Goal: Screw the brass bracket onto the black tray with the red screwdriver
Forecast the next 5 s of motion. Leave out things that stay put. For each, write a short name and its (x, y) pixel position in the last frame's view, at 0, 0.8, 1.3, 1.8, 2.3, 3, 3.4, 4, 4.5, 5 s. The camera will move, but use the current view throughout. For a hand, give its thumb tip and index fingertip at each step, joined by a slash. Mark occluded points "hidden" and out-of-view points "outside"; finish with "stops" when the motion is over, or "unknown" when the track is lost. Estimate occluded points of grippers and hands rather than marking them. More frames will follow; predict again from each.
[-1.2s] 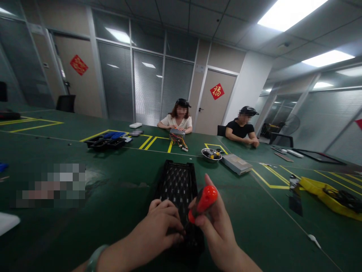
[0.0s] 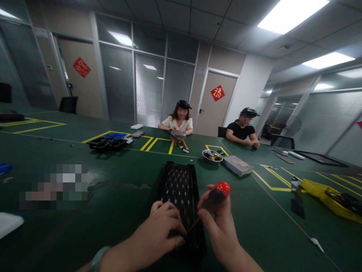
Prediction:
red-handled screwdriver: (210, 204) (209, 203) (221, 194) (224, 192) (210, 193) (196, 193) (202, 191) (205, 191) stops
left hand: (182, 244)/(186, 240) (184, 244)/(187, 240) (184, 248)/(188, 238) (180, 219)/(185, 215) (164, 193)/(168, 193) (165, 197)/(169, 195) (166, 200)/(168, 191) (167, 196)/(170, 193) stops
right hand: (200, 208)/(209, 189) (207, 206)/(214, 182) (222, 192)/(223, 184) (227, 190)/(230, 178) (208, 191)/(214, 186) (194, 195)/(201, 189) (199, 190)/(201, 189) (206, 187)/(206, 189) stops

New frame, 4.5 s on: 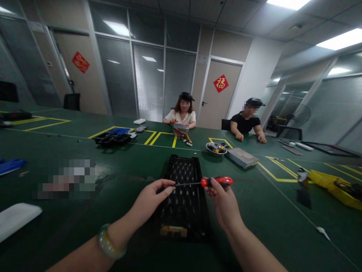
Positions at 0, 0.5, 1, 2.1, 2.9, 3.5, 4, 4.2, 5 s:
red-handled screwdriver: (210, 182) (210, 182) (210, 183) (215, 184) (216, 185) (218, 184) (225, 187) (226, 188) (217, 205)
left hand: (173, 187)/(175, 184) (173, 187)/(173, 183) (172, 187)/(174, 185) (185, 223)/(187, 222) (187, 226)/(187, 224) (186, 228)/(187, 224) (187, 229)/(188, 225) (186, 224)/(189, 227) (182, 223)/(187, 224)
right hand: (212, 178)/(211, 180) (212, 179)/(212, 180) (210, 180)/(211, 181) (211, 184)/(218, 179) (212, 184)/(220, 180) (213, 184)/(221, 179) (220, 185)/(228, 181) (221, 185)/(229, 181) (208, 207)/(215, 197)

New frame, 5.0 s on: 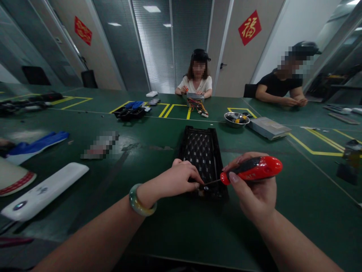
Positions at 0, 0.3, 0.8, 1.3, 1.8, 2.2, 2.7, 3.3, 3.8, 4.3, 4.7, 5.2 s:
red-handled screwdriver: (240, 173) (236, 174) (234, 171) (229, 169) (231, 168) (231, 169) (226, 167) (226, 165) (228, 166) (254, 150) (218, 152) (212, 155)
left hand: (199, 185)/(204, 187) (199, 186)/(204, 188) (199, 186)/(203, 188) (198, 186)/(203, 187) (198, 186)/(204, 188) (197, 187)/(204, 188) (198, 187)/(204, 188) (199, 188)/(203, 188) (199, 187)/(203, 188) (198, 188)/(202, 188) (198, 185)/(205, 182) (197, 171)/(202, 165)
right hand: (229, 174)/(238, 164) (224, 178)/(232, 167) (223, 172)/(232, 162) (218, 174)/(232, 162) (219, 174)/(232, 163) (222, 172)/(231, 165) (219, 173)/(222, 153) (222, 169)/(231, 145) (224, 167)/(230, 147) (255, 151)/(266, 137) (217, 157)/(217, 148) (220, 163)/(205, 152)

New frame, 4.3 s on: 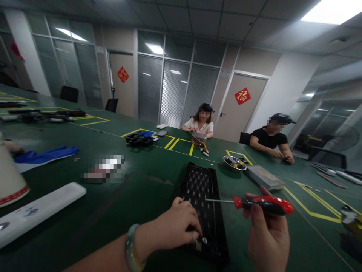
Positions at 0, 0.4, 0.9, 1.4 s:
red-handled screwdriver: (253, 203) (219, 197) (213, 200) (209, 203)
left hand: (198, 238)/(202, 239) (199, 234)/(206, 231) (199, 216)/(204, 210) (191, 199)/(195, 193)
right hand: (254, 204)/(262, 192) (219, 203)/(218, 193) (220, 210)/(207, 194) (222, 211)/(206, 194)

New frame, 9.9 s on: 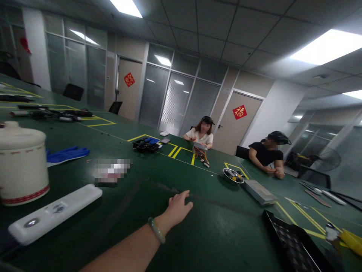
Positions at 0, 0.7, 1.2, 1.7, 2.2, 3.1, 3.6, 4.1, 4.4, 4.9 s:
black plastic tray: (294, 244) (248, 234) (224, 228) (200, 222) (201, 216) stops
brass-coloured bracket with green back: hidden hidden (197, 232) (197, 232) (197, 232) (201, 206) (202, 208) (202, 210) (202, 209) (197, 196)
left hand: (192, 202)/(189, 192) (192, 202)/(190, 191) (192, 194)/(190, 190) (188, 198)/(187, 190) (198, 211)/(199, 204) (199, 206)/(199, 206) (200, 207)/(199, 206) (200, 209)/(199, 209) (199, 205)/(198, 208) (196, 195)/(195, 203)

